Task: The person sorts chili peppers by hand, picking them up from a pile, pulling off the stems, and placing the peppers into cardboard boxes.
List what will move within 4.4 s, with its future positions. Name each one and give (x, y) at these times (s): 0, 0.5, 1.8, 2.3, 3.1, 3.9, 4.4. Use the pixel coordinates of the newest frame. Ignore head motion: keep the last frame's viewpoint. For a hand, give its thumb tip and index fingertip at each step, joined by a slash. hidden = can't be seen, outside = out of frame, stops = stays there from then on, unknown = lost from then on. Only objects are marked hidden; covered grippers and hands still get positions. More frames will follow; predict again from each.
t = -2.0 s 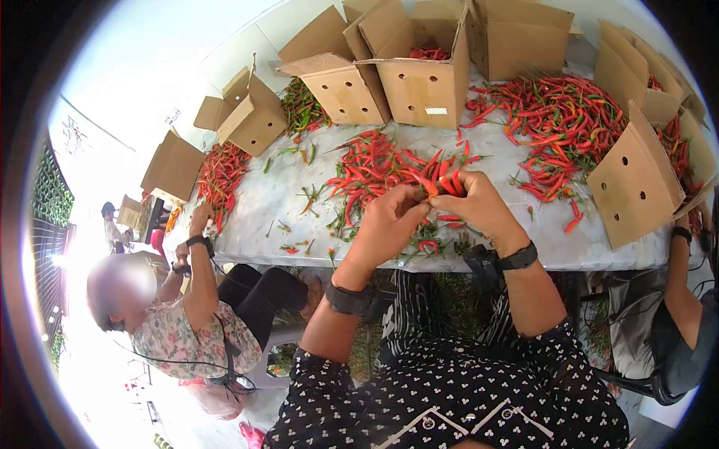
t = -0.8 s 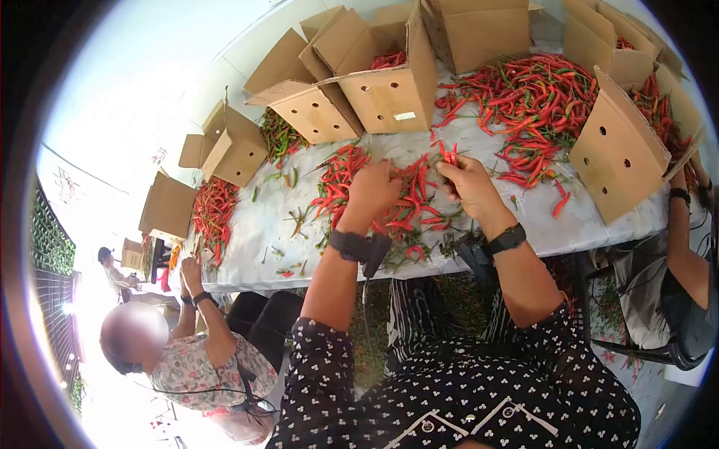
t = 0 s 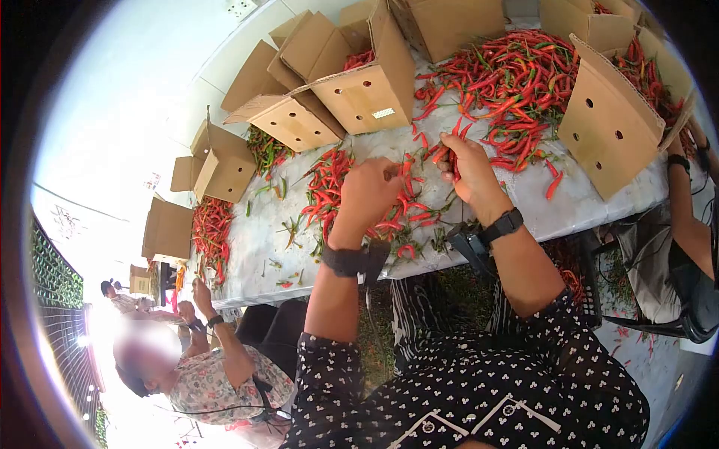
bunch of red chili peppers: (447, 157) (435, 149) (411, 169) (429, 174) (409, 171) (427, 162) (417, 164)
left hand: (404, 176)/(392, 172) (410, 175)/(397, 168) (389, 181)/(374, 186) (356, 165)/(378, 167) (390, 181)/(388, 185) (386, 194)/(382, 181) (399, 196)/(395, 185)
right hand: (444, 135)/(440, 146) (420, 156)/(422, 158) (401, 182)/(399, 180) (420, 152)/(410, 160) (400, 194)/(397, 183) (412, 168)/(413, 160) (401, 177)/(404, 172)

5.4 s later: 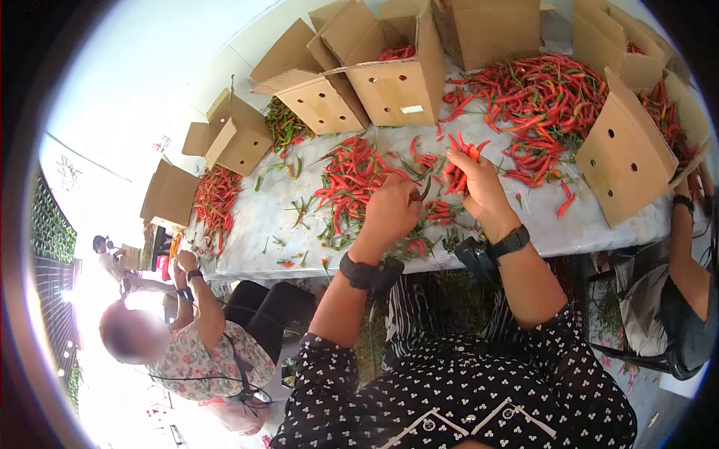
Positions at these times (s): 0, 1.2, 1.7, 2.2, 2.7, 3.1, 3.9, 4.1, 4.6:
bunch of red chili peppers: (460, 164) (476, 159) (469, 156) (458, 153) (372, 29) hidden hidden hidden hidden
left hand: (415, 205)/(411, 195) (489, 221)/(492, 206) (442, 218)/(437, 205) (439, 220)/(435, 209) (430, 205)/(428, 198) (378, 180)/(383, 183) (381, 180)/(382, 183) (387, 184)/(389, 187) (380, 187)/(388, 186)
right hand: (451, 149)/(449, 153) (469, 139)/(465, 145) (460, 145)/(458, 147) (444, 151)/(445, 155) (362, 2)/(380, 0) (395, 182)/(395, 187) (407, 190)/(405, 186) (408, 190)/(407, 186) (425, 168)/(420, 172)

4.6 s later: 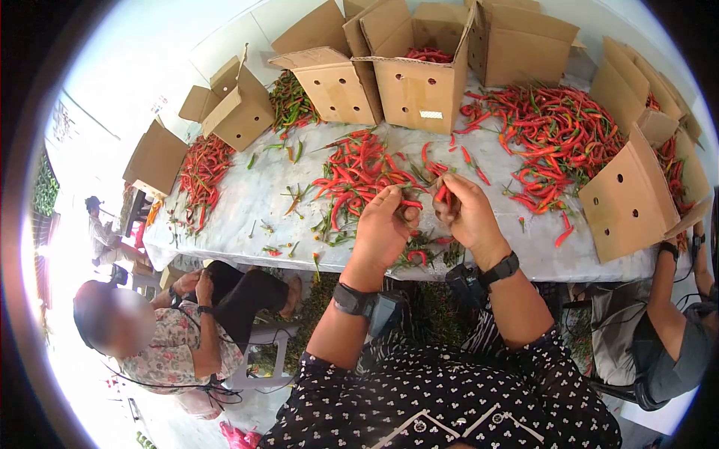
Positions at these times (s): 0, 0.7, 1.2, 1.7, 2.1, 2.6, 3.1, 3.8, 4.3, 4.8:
bunch of red chili peppers: (443, 193) hidden hidden (477, 188) (462, 198) (444, 211) (443, 217) hidden hidden (472, 199)
small red chili pepper: (411, 204) (414, 192) (428, 190) hidden hidden hidden hidden hidden hidden hidden
left hand: (394, 189)/(403, 189) (403, 191)/(406, 192) (412, 191)/(417, 192) (387, 228)/(386, 213) (397, 226)/(395, 212) (400, 221)/(399, 212) (393, 220)/(392, 215) (402, 217)/(397, 213) (417, 205)/(417, 212) (408, 228)/(403, 219)
right hand: (445, 178)/(439, 182) (430, 192)/(430, 195) (442, 183)/(437, 184) (473, 172)/(472, 183) (432, 202)/(427, 196) (426, 212)/(419, 200) (424, 217)/(419, 209) (431, 201)/(428, 205) (427, 199)/(423, 197) (465, 169)/(460, 180)

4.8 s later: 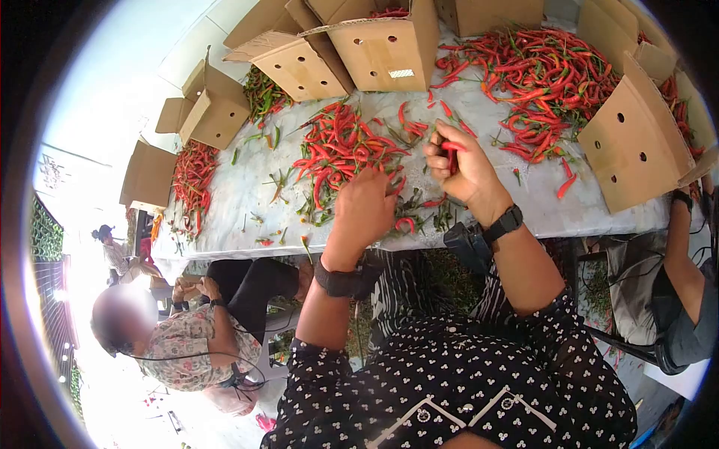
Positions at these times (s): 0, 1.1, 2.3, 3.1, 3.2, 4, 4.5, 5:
bunch of red chili peppers: (452, 155) hidden (419, 166) (423, 161) (424, 162) (469, 141) (458, 158) (492, 144)
left hand: (389, 196)/(383, 187) (397, 185)/(393, 186) (394, 178)/(390, 155) (383, 179)/(385, 170) (382, 182)/(387, 172) (424, 207)/(422, 199) (423, 166)/(420, 161) (413, 131)/(415, 121)
right hand: (439, 124)/(434, 136) (414, 141)/(421, 153) (397, 178)/(398, 174) (403, 172)/(400, 169) (405, 177)/(402, 173) (443, 142)/(439, 142) (436, 160)/(439, 155) (493, 113)/(488, 119)

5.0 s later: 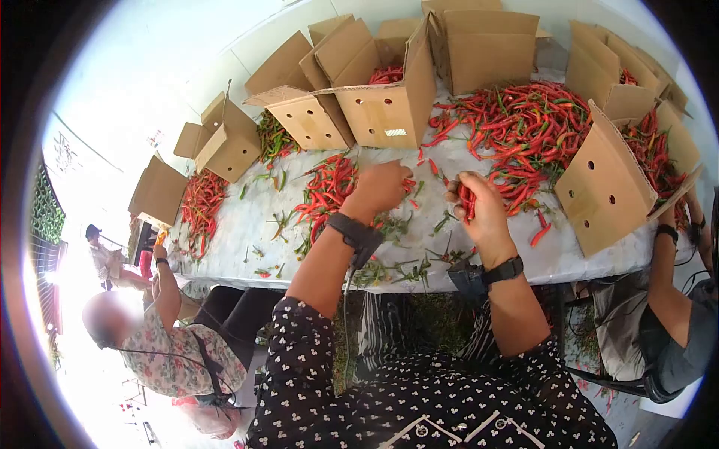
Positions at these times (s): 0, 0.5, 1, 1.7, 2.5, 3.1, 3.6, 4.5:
bunch of red chili peppers: (466, 200) (454, 208) (452, 200) (483, 190) (467, 191) (480, 187) (480, 180) (454, 190)
left hand: (402, 186)/(404, 177) (406, 182)/(403, 177) (427, 194)/(430, 184) (423, 165)/(428, 163) (450, 175)/(446, 170) (445, 179)/(447, 175) (429, 165)/(427, 167) (432, 204)/(428, 204)
right hand: (468, 171)/(463, 177) (447, 183)/(445, 185) (432, 189)/(428, 188) (482, 169)/(475, 171) (448, 187)/(450, 189) (473, 171)/(474, 173) (467, 170)/(469, 174) (438, 181)/(439, 187)

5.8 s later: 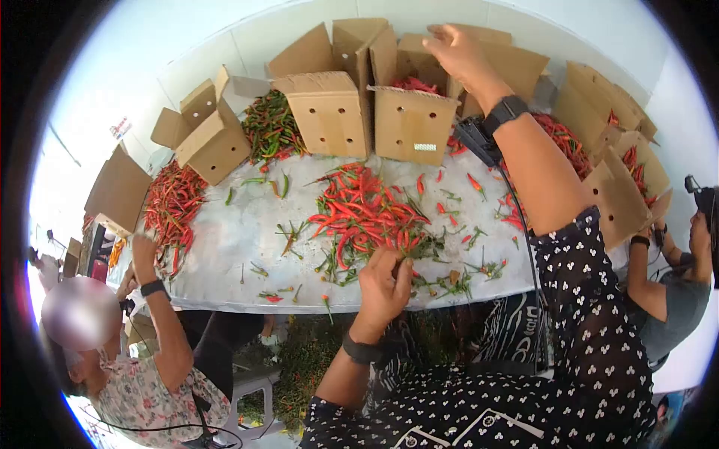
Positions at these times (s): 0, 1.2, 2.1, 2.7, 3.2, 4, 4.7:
left hand: (407, 262)/(402, 263) (441, 240)/(434, 234) (409, 209)/(411, 206) (443, 215)/(439, 212) (341, 163)/(340, 153) (379, 179)/(380, 178) (411, 215)/(409, 214)
right hand: (427, 35)/(432, 29) (453, 227)/(445, 225) (473, 197)/(469, 208) (441, 227)/(436, 225) (435, 184)/(434, 192) (427, 194)/(427, 202) (446, 188)/(442, 192)

